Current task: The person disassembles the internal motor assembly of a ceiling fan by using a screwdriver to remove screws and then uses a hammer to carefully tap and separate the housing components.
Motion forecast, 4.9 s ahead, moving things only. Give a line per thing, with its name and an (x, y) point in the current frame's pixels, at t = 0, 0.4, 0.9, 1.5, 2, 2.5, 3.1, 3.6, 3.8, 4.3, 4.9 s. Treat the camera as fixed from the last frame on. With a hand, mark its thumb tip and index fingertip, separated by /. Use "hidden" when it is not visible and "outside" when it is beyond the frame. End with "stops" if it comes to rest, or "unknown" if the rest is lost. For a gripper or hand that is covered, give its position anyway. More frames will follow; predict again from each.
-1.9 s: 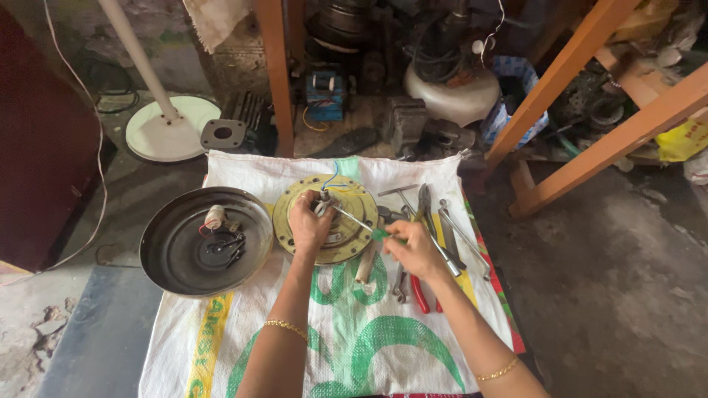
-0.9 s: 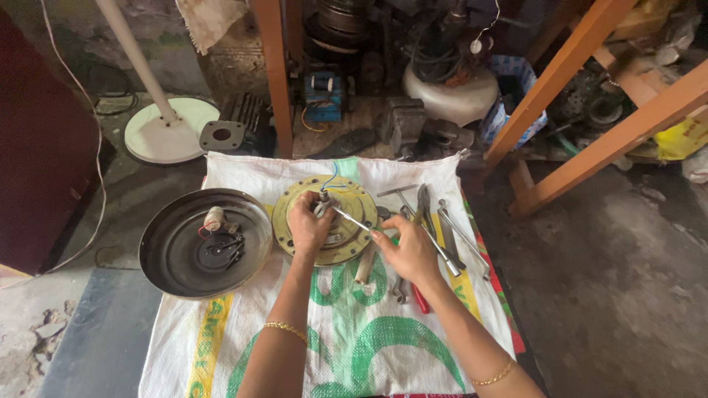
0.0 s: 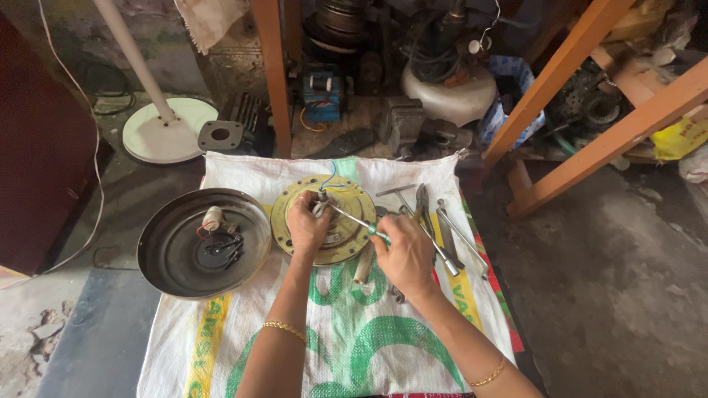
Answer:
green-handled screwdriver: (371, 229) (373, 228) (371, 229) (373, 228) (402, 230) (385, 239) stops
right hand: (373, 236)/(383, 231) (376, 236)/(384, 231) (374, 237)/(382, 230) (377, 236)/(385, 228) (401, 235)/(409, 224) (333, 199)/(338, 204) (334, 203)/(339, 208) stops

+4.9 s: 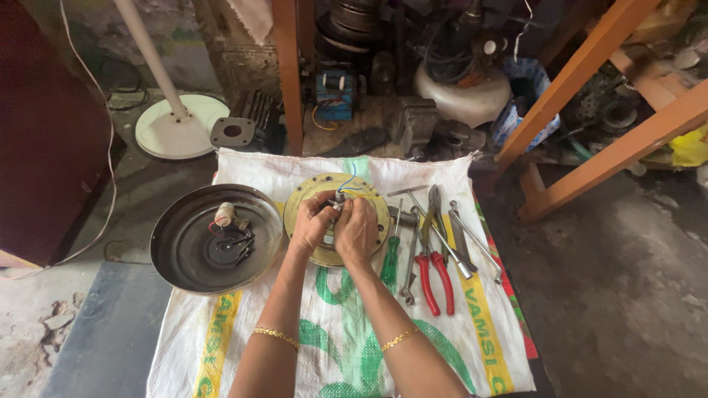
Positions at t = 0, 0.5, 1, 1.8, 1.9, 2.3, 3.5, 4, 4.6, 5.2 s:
small metal clamp: (335, 207) (338, 207) (337, 211) (323, 250) (319, 246) (220, 246) (214, 269) stops
left hand: (334, 211)/(339, 195) (335, 208)/(338, 194) (334, 215)/(331, 196) (329, 248)/(324, 237) (326, 245)/(318, 233) (237, 238)/(227, 231) (326, 232)/(308, 207) (342, 229)/(302, 198) (302, 186)/(291, 186) (332, 196)/(298, 197)
right hand: (348, 200)/(349, 207) (345, 212)/(349, 209) (347, 210)/(352, 205) (336, 248)/(337, 238) (333, 243)/(335, 234) (340, 227)/(347, 222) (349, 224)/(357, 213) (332, 202)/(343, 196) (336, 202)/(337, 194) (362, 212)/(381, 195)

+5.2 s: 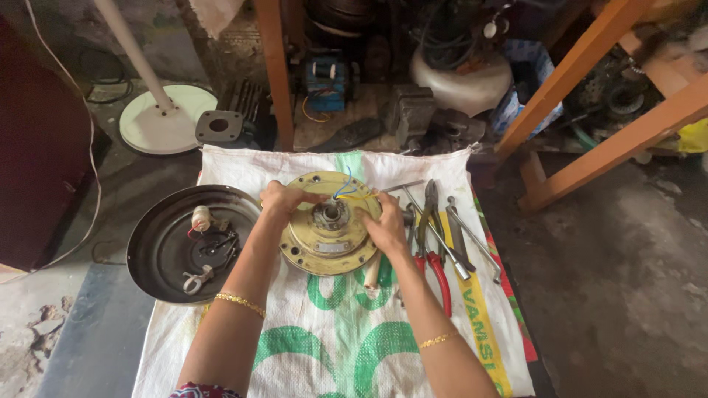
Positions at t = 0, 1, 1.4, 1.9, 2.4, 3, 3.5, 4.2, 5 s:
yellow and brown fan motor: (329, 222) (331, 218) (343, 195) (347, 207) (334, 211) (327, 196) (325, 201) (324, 201) (330, 210)
left hand: (322, 195)/(287, 196) (330, 216)/(285, 178) (332, 203)/(305, 145) (351, 151)/(338, 144) (369, 170)/(359, 160) (358, 131)/(346, 139) (353, 145)/(332, 147) (342, 142)/(327, 139) (351, 156)/(348, 165)
right hand: (354, 211)/(374, 191) (350, 217)/(370, 188) (344, 215)/(396, 184) (344, 237)/(371, 231) (298, 266)/(314, 235) (336, 185)/(371, 184) (320, 191)/(370, 183) (323, 188)/(357, 171) (319, 217)/(367, 174)

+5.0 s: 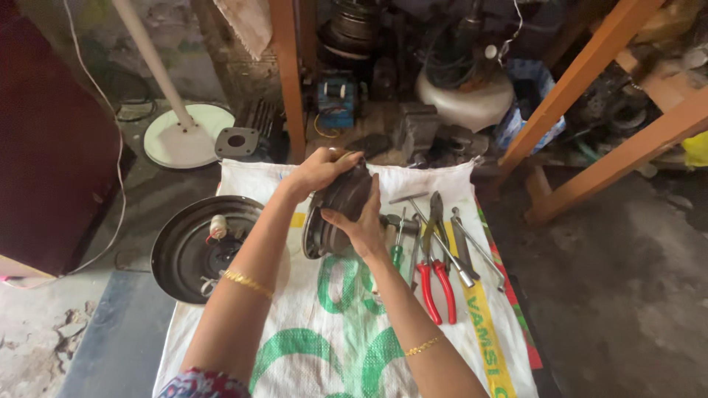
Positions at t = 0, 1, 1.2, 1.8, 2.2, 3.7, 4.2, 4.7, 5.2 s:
yellow and brown fan motor: (337, 208) (339, 192) (338, 193) (336, 195) (335, 194) (333, 193) (343, 186) stops
wooden-handled hammer: (386, 245) (386, 245) (386, 245) (386, 245) (386, 245) (397, 246) (399, 271) (401, 258) (389, 262)
left hand: (358, 156)/(355, 165) (355, 145)/(354, 148) (347, 133)/(344, 147) (356, 144)/(350, 144) (340, 137)/(339, 155) (335, 137)/(322, 120) (351, 134)/(343, 120) (353, 135)/(350, 123) (355, 135)/(350, 122)
right hand: (327, 213)/(373, 174) (323, 201)/(376, 158) (334, 189)/(373, 152) (341, 181)/(357, 153) (387, 211)/(408, 198) (398, 246)/(399, 246) (376, 296)/(374, 276) (368, 291)/(370, 268) (364, 289)/(366, 267)

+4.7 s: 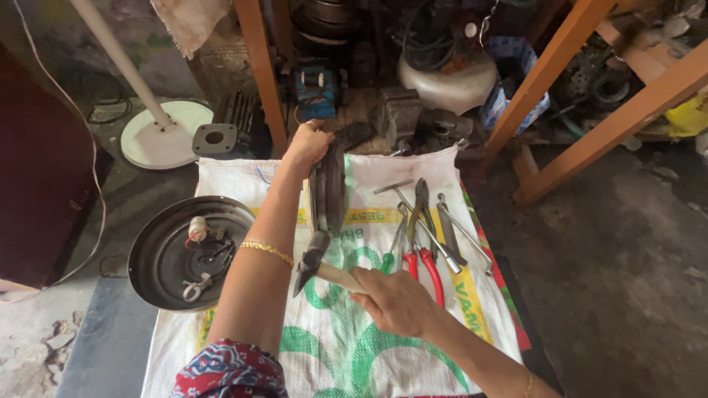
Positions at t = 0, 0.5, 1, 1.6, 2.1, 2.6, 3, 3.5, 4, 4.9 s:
yellow and brown fan motor: (326, 190) (328, 189) (327, 191) (329, 189) (327, 189) (322, 194) (328, 192) (332, 185) (341, 186) (344, 189)
wooden-handled hammer: (347, 281) (341, 282) (343, 278) (352, 271) (346, 271) (412, 161) (418, 145) (376, 147) (365, 137) (360, 141)
left hand: (331, 137)/(328, 125) (333, 137)/(328, 124) (330, 138)/(326, 124) (332, 132)/(324, 122) (335, 133)/(326, 122) (349, 135)/(336, 152) (337, 139)/(332, 149) (333, 124)/(321, 148) (337, 126)/(333, 153) (335, 128)/(334, 151)
right hand: (353, 297)/(354, 273) (349, 295)/(350, 272) (352, 290)/(354, 270) (354, 289)/(356, 271) (353, 295)/(354, 269) (417, 165)/(406, 180) (413, 158)/(406, 157) (375, 167)/(376, 146) (372, 153)/(372, 140) (369, 151)/(370, 147)

